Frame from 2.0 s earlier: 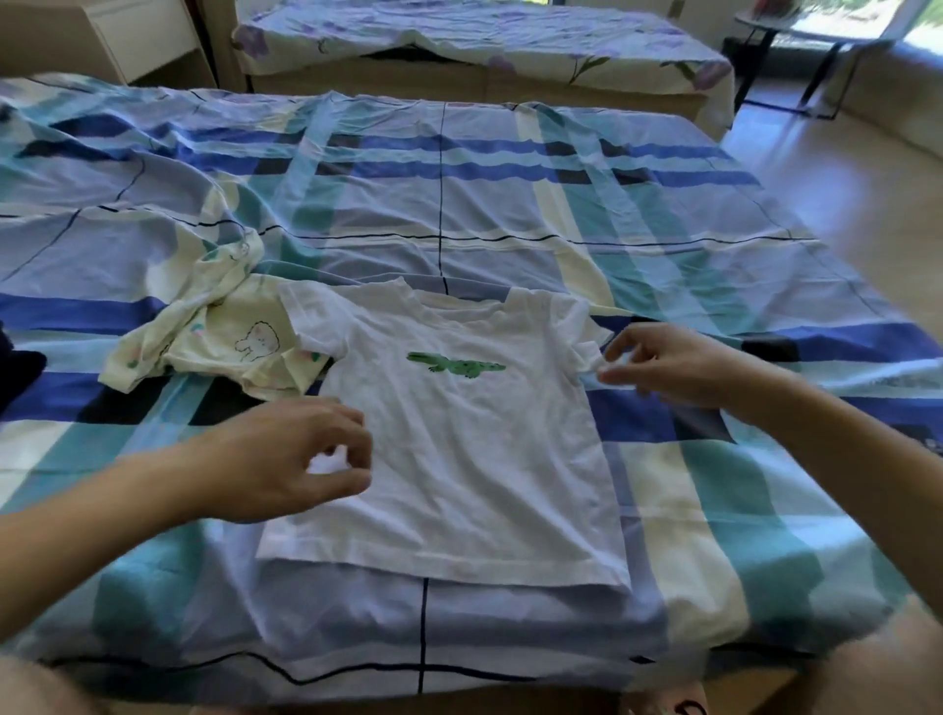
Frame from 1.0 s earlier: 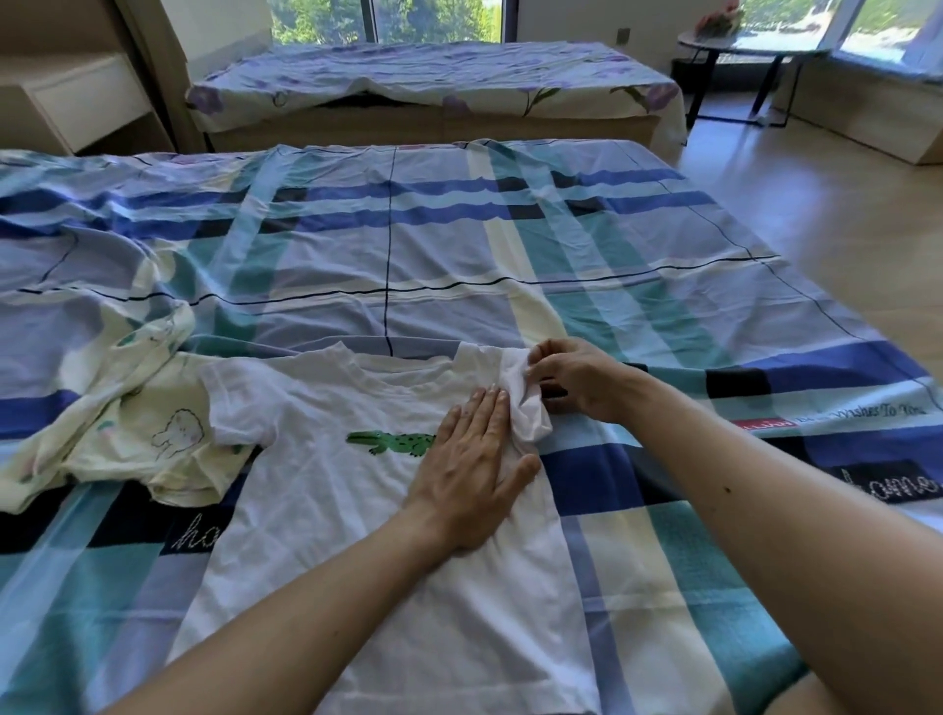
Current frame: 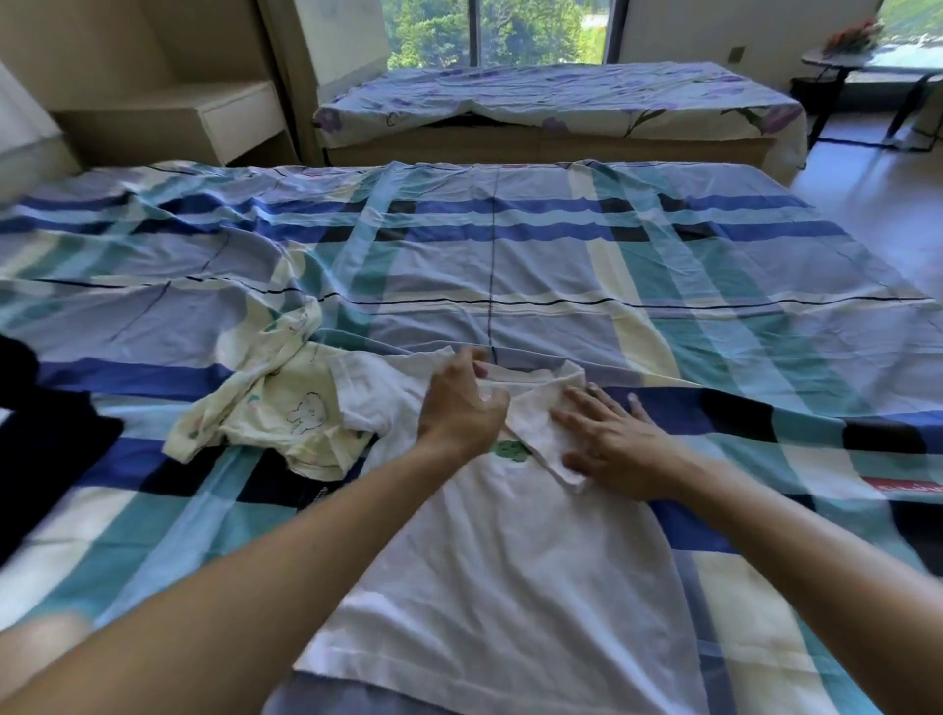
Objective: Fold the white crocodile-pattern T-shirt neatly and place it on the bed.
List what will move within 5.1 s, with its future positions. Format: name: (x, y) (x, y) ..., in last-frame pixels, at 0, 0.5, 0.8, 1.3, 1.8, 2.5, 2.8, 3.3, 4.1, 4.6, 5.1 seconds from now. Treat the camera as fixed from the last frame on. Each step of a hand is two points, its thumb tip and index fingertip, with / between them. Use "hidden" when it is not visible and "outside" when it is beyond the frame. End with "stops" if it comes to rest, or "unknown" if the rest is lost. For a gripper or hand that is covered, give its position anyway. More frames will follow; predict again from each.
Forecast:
white crocodile T-shirt: (508, 523) (481, 513) (484, 516) (500, 516) (510, 456) (502, 523) (530, 527) (525, 518) (420, 505) (410, 507) (411, 491)
left hand: (502, 385)/(483, 352) (375, 377)/(341, 330) (427, 392)/(466, 325) (445, 377)/(433, 330) (432, 325)/(443, 310) (476, 510)/(477, 434) (517, 566)/(529, 461) (545, 430)/(567, 467) (437, 482)/(467, 423) (446, 450)/(451, 397) (422, 443)/(420, 429)
right hand: (561, 455)/(549, 403) (502, 460)/(504, 402) (516, 436)/(529, 385) (558, 401)/(580, 366) (572, 331)/(564, 310) (519, 495)/(540, 419) (576, 490)/(612, 479) (542, 403)/(531, 418) (433, 582)/(416, 504) (442, 523)/(481, 459) (481, 501)/(446, 493)

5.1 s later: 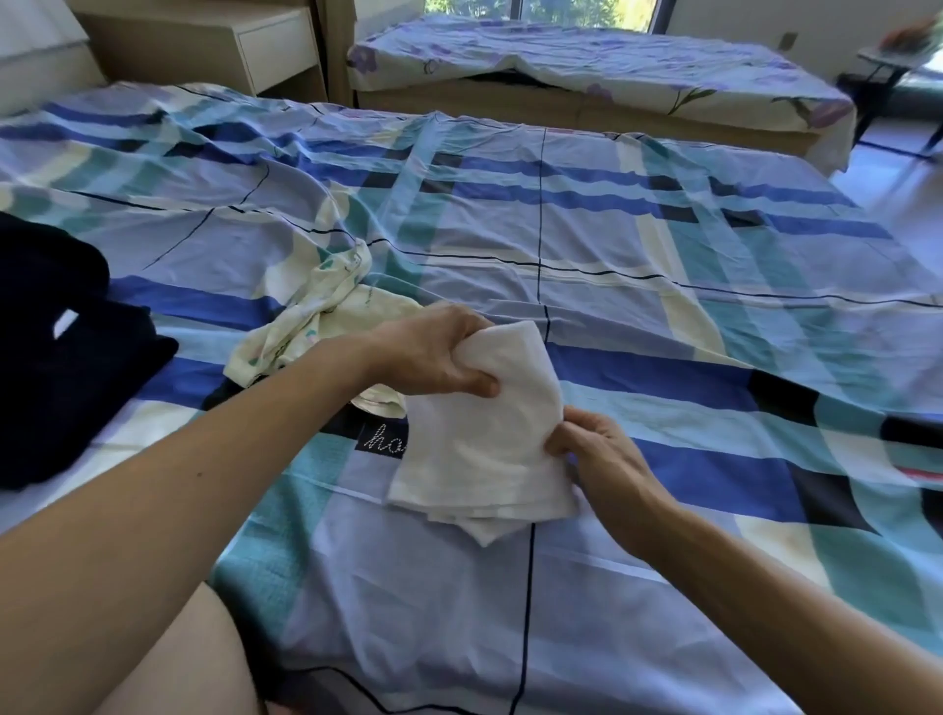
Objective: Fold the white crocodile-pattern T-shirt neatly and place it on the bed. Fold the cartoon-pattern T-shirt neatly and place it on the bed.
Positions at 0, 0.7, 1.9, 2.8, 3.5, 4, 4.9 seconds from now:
white crocodile T-shirt: (483, 432) (534, 356) outside outside outside hidden hidden
yellow rabbit-print T-shirt: (324, 321) (324, 321) (324, 321) (356, 315) (522, 295) (570, 256) (639, 205)
left hand: (497, 388)/(497, 374) (467, 320)/(476, 312) outside (359, 372)/(360, 348) (482, 147)/(466, 185) (459, 167)/(439, 194) (591, 222)/(566, 210)
right hand: (546, 449)/(516, 438) (646, 314)/(600, 292) outside (416, 317)/(434, 338) (637, 187)/(650, 109) (788, 38)/outside (838, 185)/(808, 168)

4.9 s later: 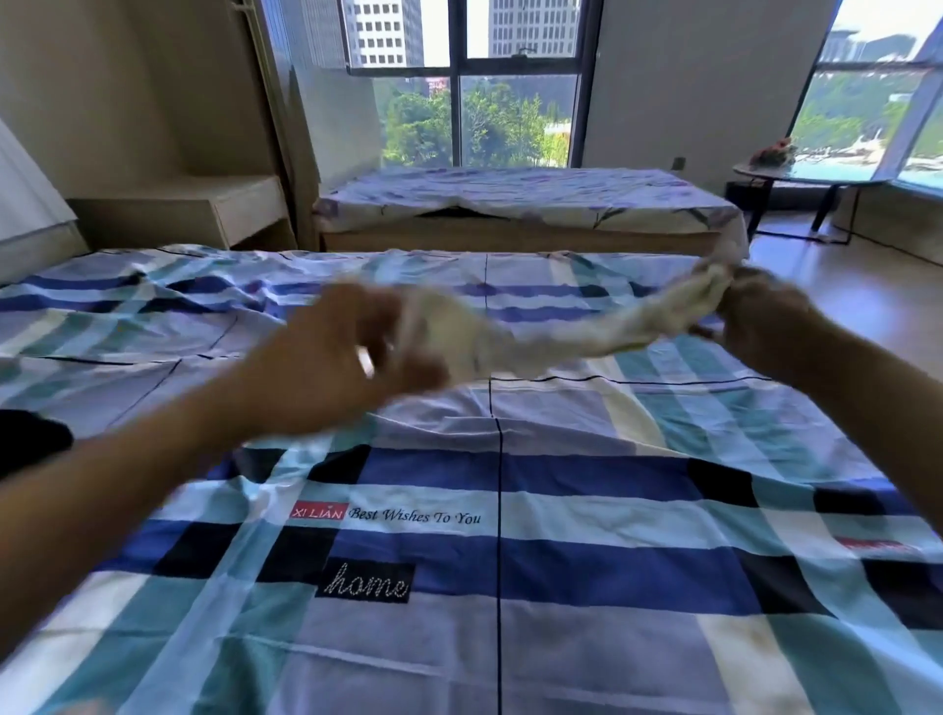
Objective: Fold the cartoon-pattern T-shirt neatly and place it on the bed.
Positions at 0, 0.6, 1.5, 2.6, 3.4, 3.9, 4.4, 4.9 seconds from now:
yellow rabbit-print T-shirt: (545, 342) (522, 552) (519, 559) (482, 514) (480, 552) (492, 568) (479, 557) (466, 554)
left hand: (478, 393)/(455, 389) (418, 515)/(388, 473) (474, 436)/(448, 452) (417, 614)/(431, 612) (598, 496)/(575, 441) (553, 521)/(537, 485) (379, 444)/(347, 447) (384, 450)/(377, 437)
right hand: (705, 306)/(680, 293) (695, 492)/(689, 501) (648, 487)/(663, 441) (599, 613)/(603, 608) (584, 446)/(598, 440) (569, 439)/(560, 384) (496, 479)/(495, 426) (383, 484)/(394, 444)

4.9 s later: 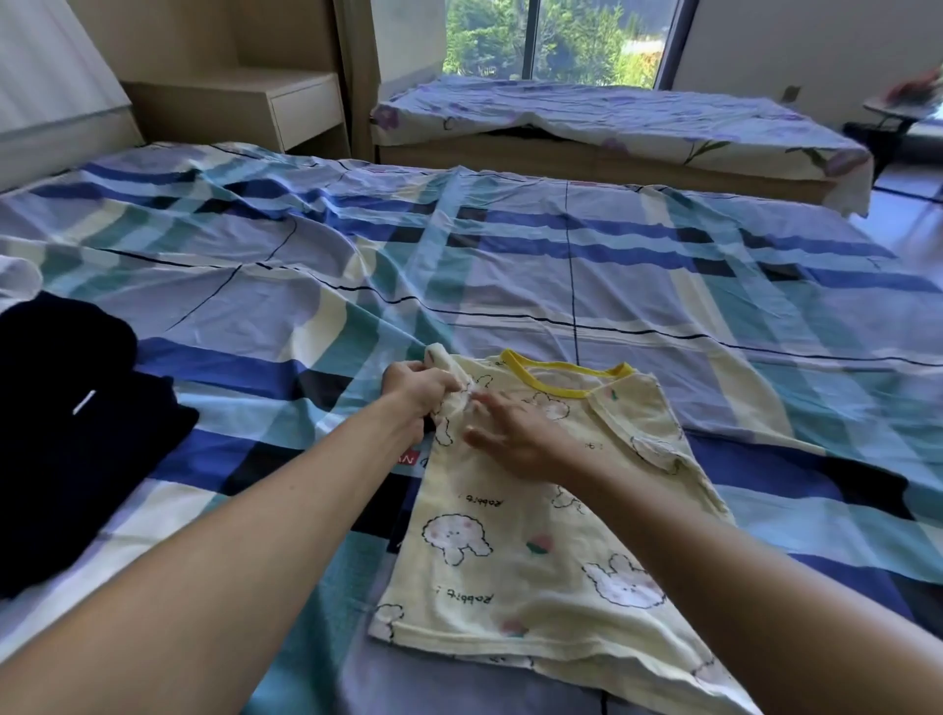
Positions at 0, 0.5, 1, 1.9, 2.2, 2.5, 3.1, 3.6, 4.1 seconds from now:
yellow rabbit-print T-shirt: (545, 516) (567, 521) (570, 525) (589, 597) (590, 592) (592, 597) (601, 593) (521, 572) (482, 555)
left hand: (461, 391)/(452, 376) (513, 387)/(525, 365) (519, 381)/(485, 350) (464, 543)/(453, 535) (488, 561)/(452, 536) (514, 547)/(484, 538) (597, 659)/(610, 536) (589, 439)/(597, 485) (466, 499)/(456, 400)
right hand: (461, 429)/(470, 386) (583, 393)/(579, 362) (625, 394)/(638, 377) (681, 610)/(712, 608) (684, 615)/(723, 599) (670, 588)/(717, 567) (700, 577)/(712, 573) (631, 482)/(565, 484) (530, 600)/(506, 522)

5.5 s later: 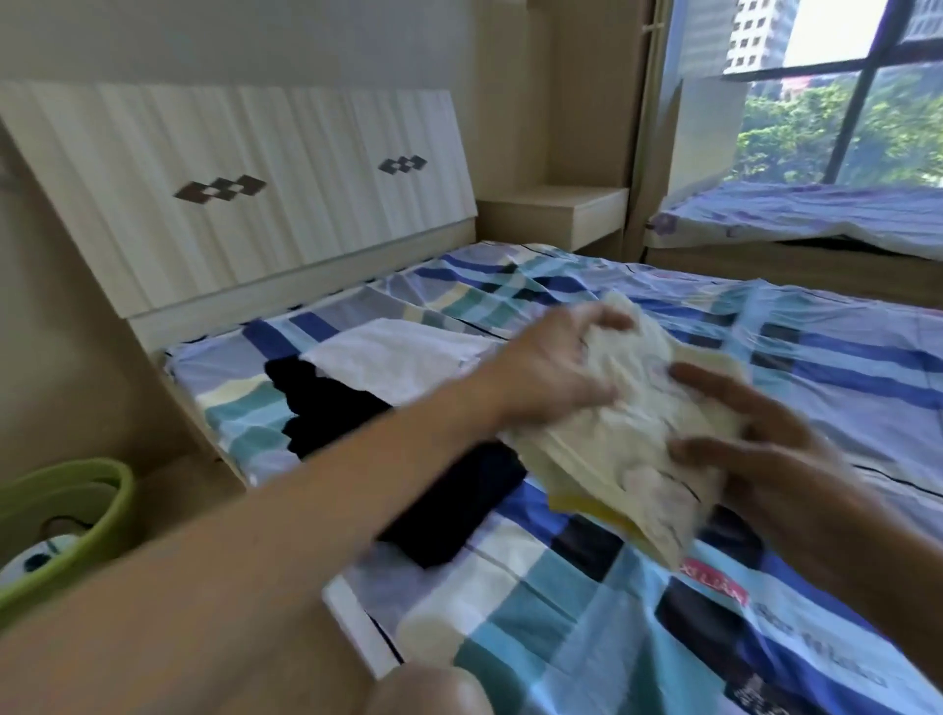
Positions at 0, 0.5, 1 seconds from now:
yellow rabbit-print T-shirt: (626, 427) (385, 361) (401, 369)
left hand: (616, 391)/(632, 326) (377, 316)/(396, 291) (430, 325)/(430, 302)
right hand: (674, 461)/(662, 369) (403, 358)/(447, 329) (434, 346)/(465, 308)

